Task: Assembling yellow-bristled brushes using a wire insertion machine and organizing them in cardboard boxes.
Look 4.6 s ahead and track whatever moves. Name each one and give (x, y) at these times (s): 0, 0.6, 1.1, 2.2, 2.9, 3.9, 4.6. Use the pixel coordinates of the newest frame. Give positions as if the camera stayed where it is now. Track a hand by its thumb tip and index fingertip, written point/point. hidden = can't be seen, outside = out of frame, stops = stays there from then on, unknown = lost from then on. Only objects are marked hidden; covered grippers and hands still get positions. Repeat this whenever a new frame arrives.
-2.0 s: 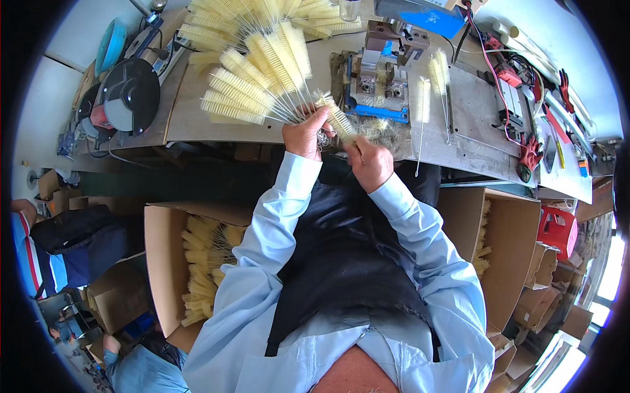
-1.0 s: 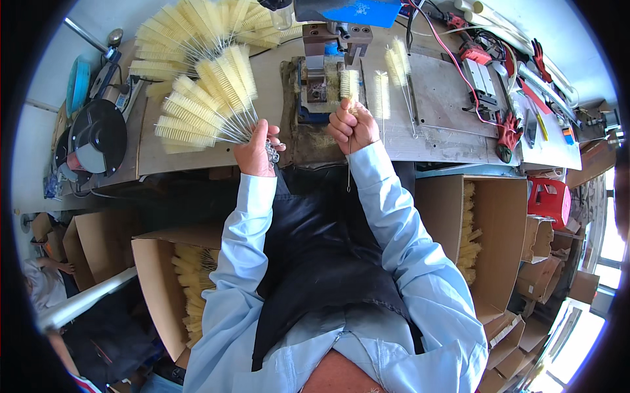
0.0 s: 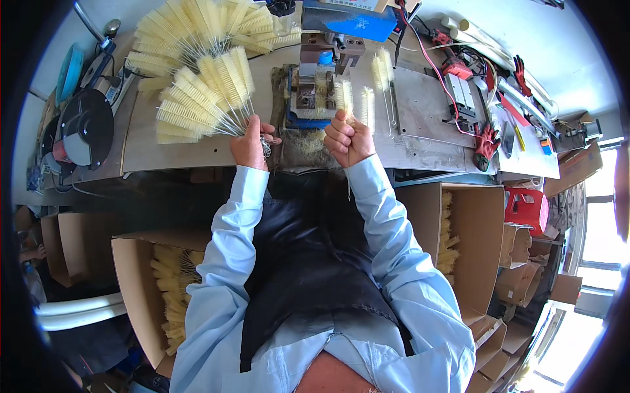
bunch of yellow-bristled wire brushes: (210, 98) (208, 103) (212, 116) (202, 117) (207, 100) (208, 100) (239, 127)
yellow-bristled wire brush: (345, 108) (375, 106) (370, 98) stops
yellow-bristled wire brush: hidden hidden hidden (300, 86) (296, 107) (357, 99) (391, 110)
left hand: (256, 116)/(262, 122) (252, 117)/(257, 119) (269, 140)/(269, 142) (252, 129)/(261, 132) (253, 124)/(258, 124) (254, 122)/(254, 123) (291, 163)/(293, 165)
right hand: (345, 111)/(344, 114) (383, 105)/(370, 113) (325, 96)/(327, 97) (323, 82)/(298, 97) (301, 103)/(288, 115) (361, 96)/(344, 110) (285, 109)/(285, 114)

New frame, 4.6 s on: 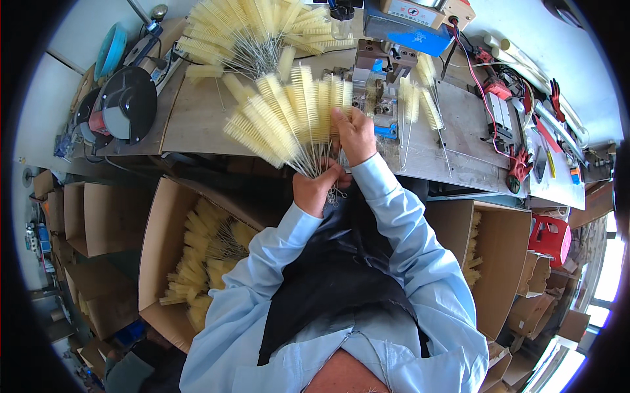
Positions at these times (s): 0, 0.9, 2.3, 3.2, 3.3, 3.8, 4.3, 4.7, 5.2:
bunch of yellow-bristled wire brushes: (287, 123) (255, 88) (260, 88) (277, 124) (259, 135) (219, 165) (234, 95) (240, 93) (240, 94)
yellow-bristled wire brush: (341, 105) (362, 103) (421, 111) (419, 100) stops
yellow-bristled wire brush: hidden hidden hidden (344, 101) (354, 106) (353, 103) (350, 91) (348, 106) (383, 108)
left hand: (335, 163)/(337, 166) (303, 113)/(307, 119) (302, 113)/(306, 119) (325, 160)/(326, 159) (312, 164)/(315, 165) (284, 175)/(291, 173) (291, 110)/(291, 111) stops
right hand: (334, 110)/(333, 116) (366, 80)/(340, 93) (416, 105)/(413, 117) (337, 107)/(333, 115) (348, 109)/(338, 117) (354, 105)/(341, 112) (376, 79)/(343, 93) (349, 107)/(337, 116) (384, 107)/(371, 116)

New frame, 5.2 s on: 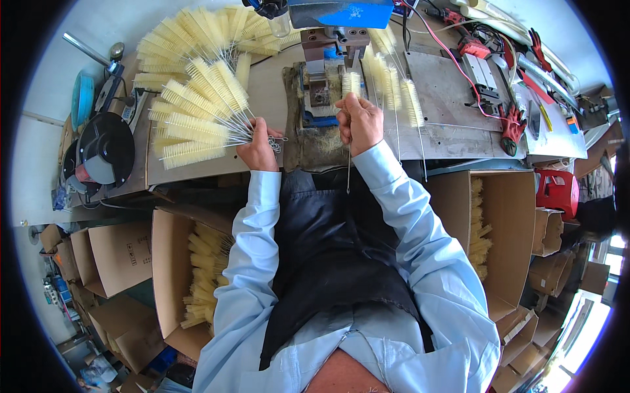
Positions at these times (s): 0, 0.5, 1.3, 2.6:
yellow-bristled wire brush: (350, 94) (351, 91) (351, 91) (417, 119)
right hand: (351, 93)/(340, 105) (356, 87)/(345, 101) (357, 87)/(348, 98) (413, 119)/(429, 114)

